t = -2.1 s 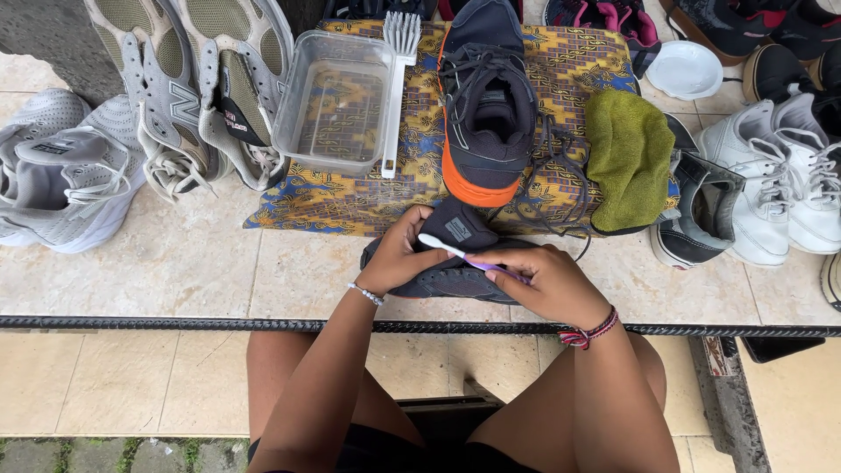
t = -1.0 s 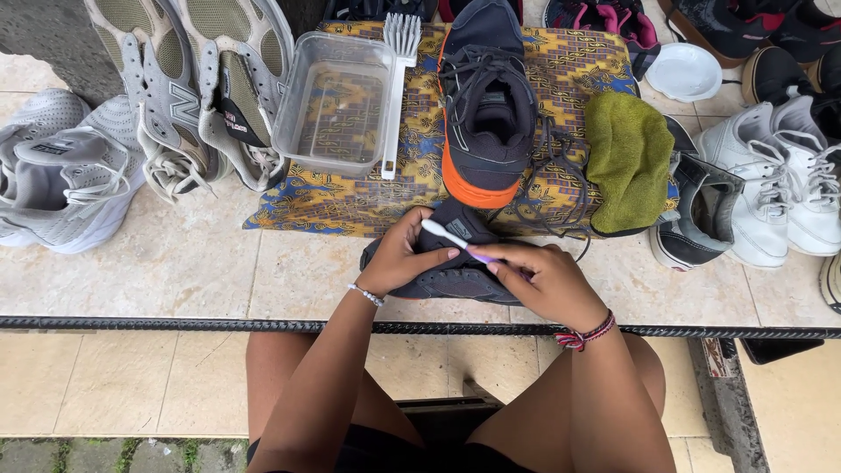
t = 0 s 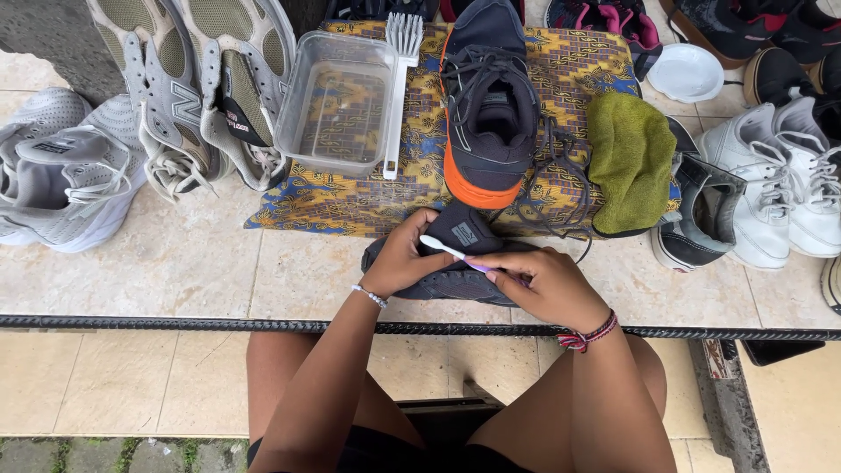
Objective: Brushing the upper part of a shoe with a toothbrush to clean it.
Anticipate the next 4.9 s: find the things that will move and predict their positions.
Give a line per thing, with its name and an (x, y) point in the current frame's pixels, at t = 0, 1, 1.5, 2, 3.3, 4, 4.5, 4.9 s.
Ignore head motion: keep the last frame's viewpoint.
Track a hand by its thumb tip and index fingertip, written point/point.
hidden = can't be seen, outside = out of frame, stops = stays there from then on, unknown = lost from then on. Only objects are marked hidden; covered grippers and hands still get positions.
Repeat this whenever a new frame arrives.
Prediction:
purple and white toothbrush: (473, 261) (480, 253) (487, 237) (480, 247) (481, 243) (489, 238) (479, 255) (490, 237)
right hand: (495, 270)/(471, 257) (501, 265)/(477, 250) (506, 255)/(485, 230) (498, 262)/(476, 242) (502, 257)/(480, 240) (502, 249)/(474, 218) (502, 268)/(472, 245) (504, 252)/(480, 220)

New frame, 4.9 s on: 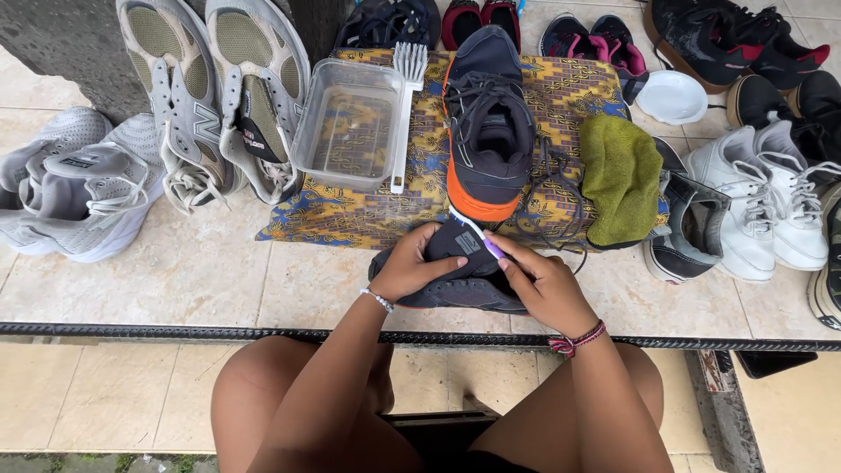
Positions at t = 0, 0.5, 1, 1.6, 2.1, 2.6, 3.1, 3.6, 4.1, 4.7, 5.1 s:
purple and white toothbrush: (491, 246) (486, 256) (488, 257) (494, 250) (488, 260) (480, 271) (482, 266) (479, 269) (483, 267) (489, 271) (487, 277)
left hand: (467, 262)/(462, 238) (464, 258)/(460, 234) (465, 258)/(460, 236) (464, 256)/(459, 240) (439, 232)/(445, 236) (440, 233)/(443, 235) (442, 232)/(447, 236) (439, 232)/(443, 242) stops
right hand: (504, 260)/(482, 231) (499, 268)/(476, 244) (506, 271)/(481, 250) (510, 271)/(492, 246) (505, 275)/(483, 254) (499, 279)/(475, 263) (503, 282)/(482, 261) (499, 281)/(476, 261) (504, 279)/(480, 260) (510, 284)/(490, 271) (502, 287)/(483, 276)

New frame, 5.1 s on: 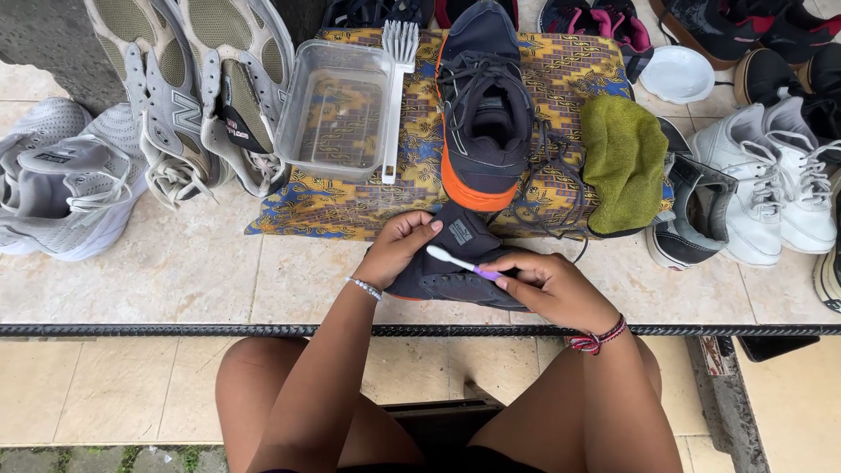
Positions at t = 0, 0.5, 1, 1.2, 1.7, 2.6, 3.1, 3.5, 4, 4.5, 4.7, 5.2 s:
purple and white toothbrush: (484, 272) (480, 274) (483, 270) (484, 265) (482, 266) (480, 279) (488, 259) (481, 275) (480, 268) (486, 263) stops
left hand: (436, 222)/(437, 234) (435, 223)/(438, 233) (437, 222)/(441, 232) (435, 218)/(442, 231) (428, 217)/(436, 234) (436, 221)/(432, 238) (429, 222)/(419, 240) (426, 217)/(442, 221) (424, 221)/(432, 231) (426, 220)/(427, 235) stops
right hand: (499, 282)/(479, 270) (497, 283)/(478, 272) (500, 280)/(482, 267) (498, 275)/(479, 260) (499, 278)/(486, 269) (502, 285)/(484, 276) (510, 272)/(497, 259) (502, 283)/(488, 279) (497, 274)/(483, 272) (500, 270)/(488, 267) (507, 266)/(494, 258) (504, 270)/(493, 260)

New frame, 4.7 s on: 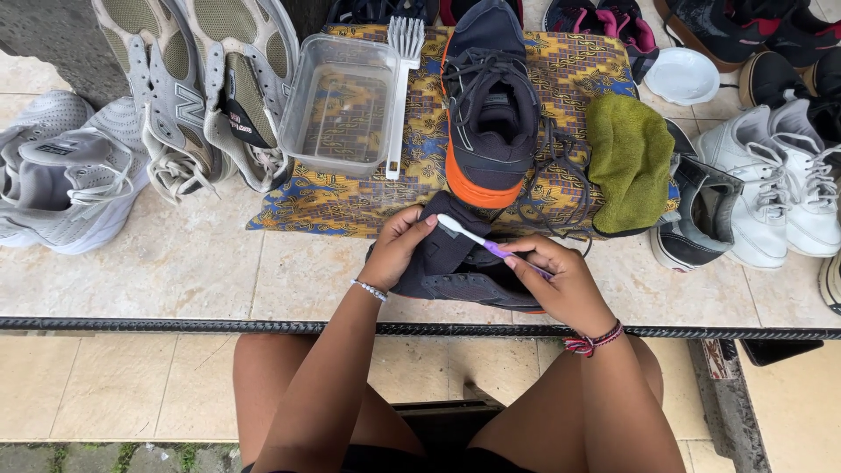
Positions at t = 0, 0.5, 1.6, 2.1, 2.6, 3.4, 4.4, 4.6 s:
purple and white toothbrush: (493, 248) (493, 254) (492, 255) (494, 252) (488, 264) (485, 260) (480, 271) (487, 257)
left hand: (432, 216)/(430, 231) (426, 216)/(425, 229) (430, 215)/(447, 209) (429, 212)/(444, 206) (424, 214)/(438, 207) (423, 217)/(435, 213) (425, 218)/(438, 219) (427, 215)/(439, 218)
right hand: (512, 261)/(499, 254) (509, 266)/(498, 256) (508, 269)/(495, 257) (513, 268)/(500, 258) (505, 274)/(489, 262) (511, 273)/(493, 261) (502, 279)/(484, 272) (508, 269)/(492, 257)

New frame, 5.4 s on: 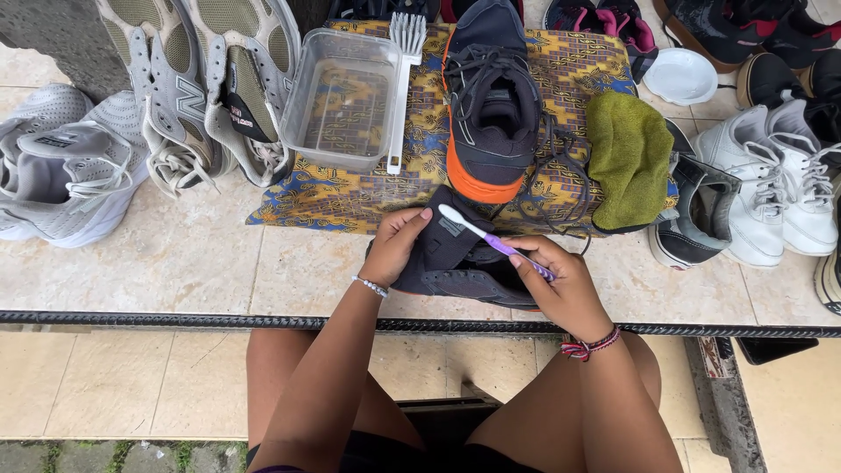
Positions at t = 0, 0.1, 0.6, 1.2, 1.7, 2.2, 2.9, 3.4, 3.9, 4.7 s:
purple and white toothbrush: (494, 242) (483, 265) (489, 251) (494, 242) (491, 251) (488, 253) (486, 250) (494, 243) (508, 232) (488, 260)
left hand: (426, 218)/(439, 220) (423, 218)/(437, 221) (426, 214)/(441, 219) (425, 216)/(439, 222) (424, 217)/(439, 226) (424, 217)/(440, 221) (424, 218)/(434, 230) (422, 218)/(437, 217) (425, 211)/(446, 215) (450, 241)/(459, 212)
right hand: (516, 259)/(501, 245) (503, 271)/(485, 262) (513, 267)/(498, 255) (517, 259)/(502, 246) (514, 263)/(497, 250) (513, 267)/(497, 252) (512, 263)/(496, 254) (516, 254)/(500, 248) (524, 252)/(511, 239) (513, 271)/(494, 258)

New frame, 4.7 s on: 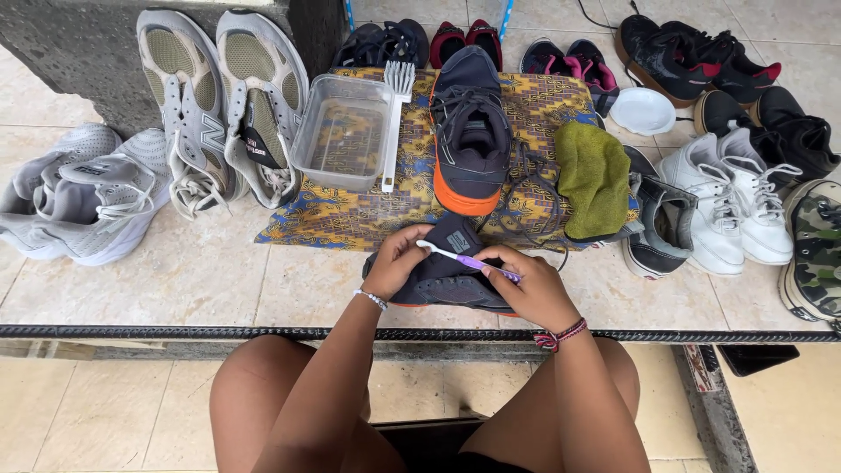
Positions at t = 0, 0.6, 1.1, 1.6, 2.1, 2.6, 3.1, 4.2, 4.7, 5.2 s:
purple and white toothbrush: (468, 261) (461, 254) (447, 236) (435, 234) (457, 222) (453, 229) (401, 170) (445, 274) (447, 268) (435, 258)
unlaced dark sneaker with orange sole: (447, 279) (448, 275) (434, 283) (439, 280) (430, 271) (431, 266) stops
left hand: (437, 249)/(445, 224) (442, 263)/(437, 223) (482, 333)/(492, 337) (457, 275)/(473, 267) (407, 275)/(415, 253) (417, 246)/(428, 239) (437, 251)/(427, 274) (442, 255)/(440, 237) (450, 263)/(422, 235) (448, 262)/(427, 233)
right hand: (490, 270)/(473, 259) (481, 276)/(470, 244) (450, 259)/(484, 280) (438, 269)/(462, 290) (460, 254)/(473, 278) (459, 251)/(472, 274) (423, 191)/(418, 176) (459, 286)/(447, 273) (466, 283)/(447, 263) (457, 287)/(432, 256)

